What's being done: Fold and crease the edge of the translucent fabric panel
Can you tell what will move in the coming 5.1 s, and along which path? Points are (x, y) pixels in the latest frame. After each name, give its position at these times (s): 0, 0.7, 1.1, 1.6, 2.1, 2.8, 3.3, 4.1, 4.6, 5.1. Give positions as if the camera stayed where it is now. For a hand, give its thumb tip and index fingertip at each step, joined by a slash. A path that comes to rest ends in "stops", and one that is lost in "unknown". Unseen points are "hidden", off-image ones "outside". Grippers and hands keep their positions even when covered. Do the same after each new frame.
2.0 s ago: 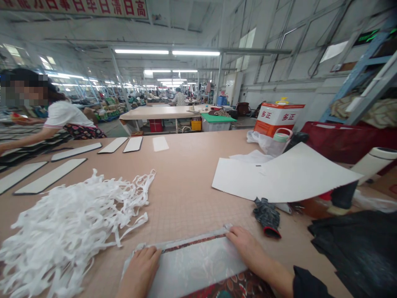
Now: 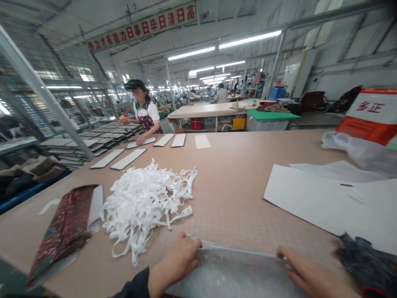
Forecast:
red patterned fabric panel with translucent backing: (236, 277) (243, 274) (243, 274) (243, 274) (243, 274) (243, 274) (227, 275) (227, 273) (232, 274) (238, 274)
white tape strip: hidden (188, 213) (246, 212) (239, 225) (232, 233) (244, 240) (232, 260) (228, 252) (229, 251) (234, 250)
left hand: (196, 262)/(199, 254) (168, 220)/(176, 206) (168, 215)/(170, 200) (226, 246)/(231, 245) (239, 242)/(236, 253) (222, 249)/(219, 256) (184, 251)/(187, 252) (181, 246)/(184, 248) (180, 257)/(188, 248) (186, 254)/(201, 246)
right hand: (295, 275)/(279, 261) (199, 207)/(198, 216) (261, 213)/(259, 216) (245, 238)/(248, 233) (240, 263)/(232, 259) (271, 228)/(259, 227) (277, 267)/(276, 263) (273, 264)/(272, 262) (272, 258)/(272, 261) (273, 257)/(275, 264)

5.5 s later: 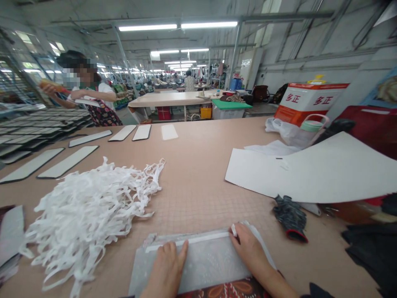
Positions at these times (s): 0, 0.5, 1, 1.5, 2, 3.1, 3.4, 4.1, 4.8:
red patterned fabric panel with translucent backing: (205, 265) (216, 258) (226, 255) (226, 255) (215, 256) (218, 258) (235, 258) (246, 257) (246, 257)
white tape strip: (195, 240) (194, 239) (199, 237) (199, 236) (194, 236) (204, 236) (197, 237) (203, 235) (202, 234)
left hand: (173, 255)/(185, 242) (199, 248)/(210, 240) (197, 251)/(209, 239) (198, 250)/(209, 239) (199, 252)/(211, 239) (193, 241)/(202, 235) (237, 235)/(239, 222) (239, 230)/(245, 226) (239, 232)/(246, 225)
right hand: (233, 234)/(232, 237) (243, 232)/(239, 233) (252, 228)/(246, 225) (251, 228)/(246, 226) (231, 239)/(222, 234) (256, 231)/(256, 234) (253, 229)/(251, 225) (250, 223)/(249, 225) (251, 222)/(247, 221)

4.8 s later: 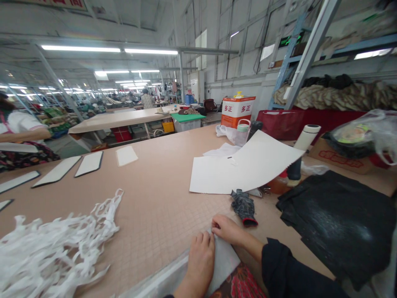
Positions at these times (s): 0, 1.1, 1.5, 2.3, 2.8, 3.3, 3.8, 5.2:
red patterned fabric panel with translucent backing: (216, 272) (209, 276) (203, 285) outside outside outside outside outside
white tape strip: (172, 269) (167, 273) (161, 280) hidden hidden hidden hidden hidden
left hand: (208, 247)/(213, 235) (204, 242)/(208, 241) (201, 255)/(204, 254) outside outside outside outside outside
right hand: (217, 230)/(214, 230) (214, 234)/(207, 236) (214, 250)/(205, 249) (223, 250)/(209, 251) outside outside outside outside

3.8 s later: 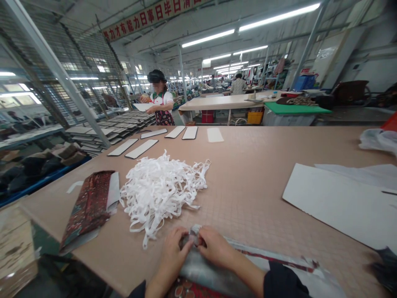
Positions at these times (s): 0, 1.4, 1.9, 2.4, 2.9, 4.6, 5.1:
red patterned fabric panel with translucent backing: (236, 275) (227, 273) (227, 273) (227, 272) (228, 274) (258, 283) (264, 285)
left hand: (190, 240)/(189, 236) (190, 244)/(197, 236) (189, 244)/(196, 238) (189, 245)/(196, 238) (190, 244)/(197, 238) (233, 292)/(234, 292) (236, 261)/(239, 258)
right hand: (202, 246)/(199, 245) (195, 232)/(193, 236) (196, 230)/(193, 233) (196, 230)/(194, 232) (196, 227)/(192, 226) (273, 261)/(264, 259) (283, 281)/(273, 271)

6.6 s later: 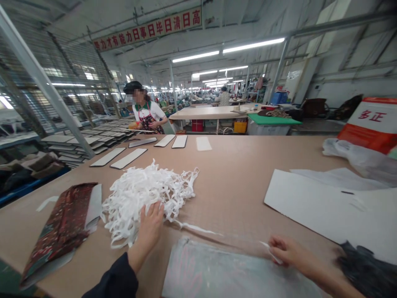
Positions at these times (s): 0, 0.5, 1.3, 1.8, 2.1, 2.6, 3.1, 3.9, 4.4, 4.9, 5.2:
red patterned fabric panel with translucent backing: (230, 275) (230, 275) (230, 275) (230, 275) (230, 275) (227, 281) (227, 279) (239, 280) (243, 279) (249, 278) (260, 279)
white tape strip: (217, 234) (234, 243) (243, 240) (229, 246) (238, 260) (230, 257) (230, 257) (233, 256) (232, 256) (230, 255) (223, 252)
left hand: (158, 220)/(165, 206) (185, 229)/(187, 230) (216, 261)/(223, 255) (249, 282)/(239, 285) (214, 276)/(205, 276) (181, 250)/(181, 254) (179, 250)/(181, 253) (184, 262)/(202, 250) (190, 260)/(203, 251) (209, 263)/(222, 255) (236, 265)/(243, 262)
right hand: (269, 252)/(271, 253) (282, 259)/(276, 252) (272, 263)/(270, 258) (245, 258)/(242, 250) (272, 248)/(270, 243) (280, 264)/(277, 261) (278, 266)/(277, 264) stops

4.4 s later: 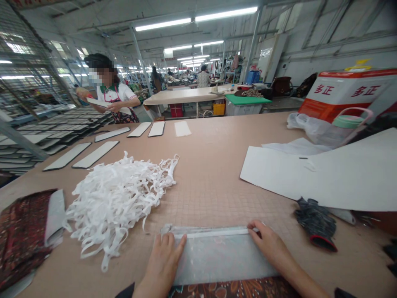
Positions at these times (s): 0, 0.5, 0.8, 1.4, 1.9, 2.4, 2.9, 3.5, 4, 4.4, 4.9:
red patterned fabric panel with translucent backing: (217, 262) (220, 260) (227, 258) (240, 253) (238, 254) (220, 256) (224, 261) (245, 255) (250, 255) (254, 255) (252, 253)
white tape strip: (212, 233) (210, 233) (203, 233) (209, 231) (206, 232) (210, 231) (216, 233) (207, 232) (209, 231) stops
left hand: (171, 249)/(185, 237) (191, 246)/(203, 235) (215, 242)/(221, 237) (212, 241)/(221, 235) (215, 243)/(223, 236) (165, 250)/(180, 238) (166, 246)/(176, 236) (249, 233)/(254, 229) (255, 229)/(255, 223) (260, 228)/(257, 226) (259, 226)/(259, 228)
right hand: (252, 230)/(249, 231) (251, 231)/(248, 232) (253, 230)/(249, 231) (268, 227)/(262, 223) (258, 229)/(251, 230) (275, 243)/(260, 234) (272, 234)/(266, 235) (274, 235)/(272, 236) (274, 236)/(272, 237) (275, 233)/(276, 234) (269, 226)/(262, 215)

